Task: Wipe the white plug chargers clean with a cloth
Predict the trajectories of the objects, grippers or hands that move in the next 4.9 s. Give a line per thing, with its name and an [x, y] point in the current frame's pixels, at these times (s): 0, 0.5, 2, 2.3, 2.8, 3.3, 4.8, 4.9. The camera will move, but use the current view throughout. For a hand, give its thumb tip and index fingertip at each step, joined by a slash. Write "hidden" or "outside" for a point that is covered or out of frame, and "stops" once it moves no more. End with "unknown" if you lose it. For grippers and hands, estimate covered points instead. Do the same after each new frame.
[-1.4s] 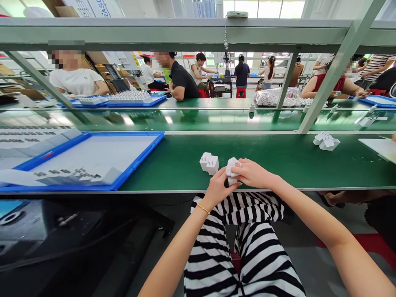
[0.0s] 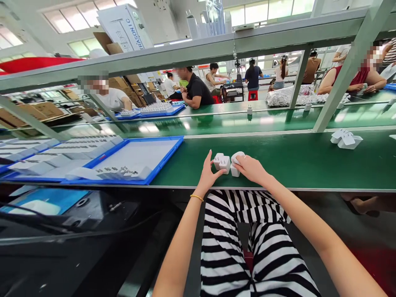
white cloth: [238, 158] [244, 159] [244, 161] [243, 163] [240, 167] [239, 170] hidden hidden
white plug charger: [235, 170] [232, 167] [224, 159] [206, 150] [171, 135] [175, 137] stops
group of white plug chargers: [222, 163] [221, 161] [216, 157] [197, 147] [163, 133] [167, 136] [166, 139] [166, 139]
left hand: [224, 170]/[211, 151] [224, 166]/[215, 151] [227, 164]/[209, 144] [206, 151]/[189, 138] [174, 137]/[158, 131] [181, 139]/[162, 131] [244, 168]/[246, 164] [244, 168]/[246, 165]
right hand: [234, 166]/[237, 166] [234, 175]/[238, 161] [239, 172]/[240, 158] [238, 173]/[238, 160] [235, 178]/[233, 173] [235, 181]/[232, 172] unknown

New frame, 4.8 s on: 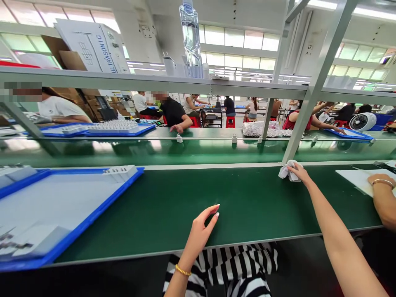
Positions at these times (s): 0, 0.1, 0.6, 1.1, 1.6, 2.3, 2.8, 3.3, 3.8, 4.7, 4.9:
white cloth: hidden hidden [246, 180] [234, 187] [234, 204] [231, 203] [224, 206] [221, 204] [221, 206] [226, 206] [245, 188]
white plug charger: hidden hidden [239, 194] [222, 211] [221, 207] [218, 207] [217, 216] [222, 219] stops
white plug charger: hidden hidden [247, 200] [218, 237] [221, 240] stops
white plug charger: hidden hidden [240, 185] [221, 201] stops
left hand: [217, 214]/[220, 207] [217, 214]/[220, 208] [220, 215]/[221, 206] [224, 221]/[223, 201] [222, 217]/[223, 210] [222, 218]/[214, 196] [224, 225]/[215, 198] [225, 226]/[219, 202] [227, 224]/[225, 208] stops

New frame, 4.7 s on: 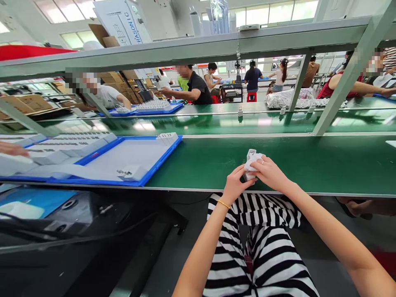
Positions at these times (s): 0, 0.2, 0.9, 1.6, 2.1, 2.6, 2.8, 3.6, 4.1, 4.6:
white cloth: [253, 163] [273, 146] [266, 157] [268, 166] [259, 166] [255, 166] [255, 166] [257, 171] [259, 169] [263, 158]
white plug charger: [249, 175] [250, 174] [227, 163] stops
white plug charger: [258, 167] [258, 167] [258, 167] [256, 172] [254, 179] [255, 180] [255, 180] [256, 182] [255, 181] [247, 173]
left hand: [255, 180]/[252, 168] [254, 179]/[252, 167] [232, 167]/[228, 156] [256, 182]/[254, 167] [262, 190]/[256, 163] [262, 188]/[257, 166] [262, 188]/[257, 166] [260, 187]/[260, 173] [261, 186]/[258, 172] [253, 178]/[251, 165]
right hand: [253, 168]/[252, 171] [265, 152]/[265, 152] [257, 161]/[264, 161] [262, 169]/[265, 172] [260, 174]/[259, 176] [261, 173]/[256, 176] [261, 173]/[256, 176] [262, 176]/[257, 179] [259, 173]/[259, 177] [258, 163]/[259, 164]

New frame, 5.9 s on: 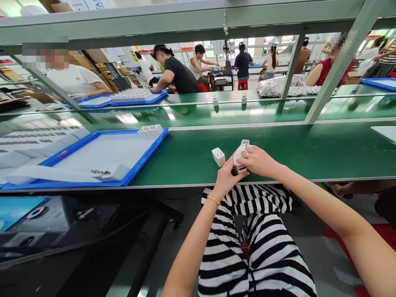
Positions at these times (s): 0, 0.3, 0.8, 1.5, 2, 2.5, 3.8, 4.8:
white cloth: [239, 156] [240, 158] [246, 153] [250, 143] [250, 149] [241, 150] [243, 157] [240, 143]
white plug charger: [241, 167] [241, 168] [240, 166] [223, 151] [224, 153] [224, 153] [224, 153] [229, 152]
white plug charger: [244, 144] [244, 144] [244, 144] [245, 149] [243, 155] [242, 162] [245, 166] [236, 150]
left hand: [247, 172]/[243, 156] [247, 171]/[244, 161] [247, 171]/[241, 157] [233, 156]/[231, 145] [245, 165]/[242, 149] [248, 169]/[239, 149] [246, 169]/[244, 157] [229, 157]/[215, 142]
right hand: [243, 160]/[240, 163] [244, 162]/[241, 164] [246, 159]/[244, 164] [242, 146]/[249, 146] [247, 150]/[248, 153] [243, 156]/[242, 157] [244, 167]/[244, 164] [233, 154]/[234, 143]

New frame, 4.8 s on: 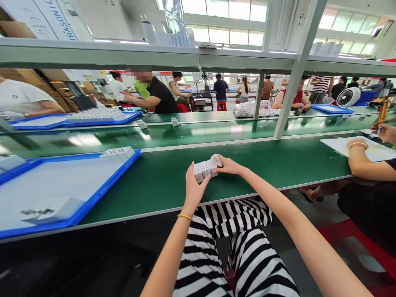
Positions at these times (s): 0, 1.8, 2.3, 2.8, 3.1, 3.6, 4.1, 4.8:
white cloth: [217, 160] [222, 173] [223, 175] [228, 179] [228, 180] stops
white plug charger: [198, 172] hidden hidden [77, 162] [74, 162] [98, 158] [90, 159] [90, 159]
white plug charger: [205, 170] hidden hidden [88, 160] [88, 162] [108, 158] [101, 159] [101, 159]
white plug charger: [212, 167] hidden hidden [100, 157] [98, 160] [118, 158] [110, 159] [110, 159]
small row of white plug chargers: [53, 211] [53, 211] [53, 211] [53, 211] [53, 211] [53, 211] [25, 220] [93, 170]
right hand: [210, 172]/[210, 161] [217, 182]/[219, 176] [218, 184]/[221, 180] [222, 183]/[223, 183] [224, 184]/[224, 181] [224, 187]/[225, 184] [229, 189]/[230, 183] [227, 188]/[228, 183]

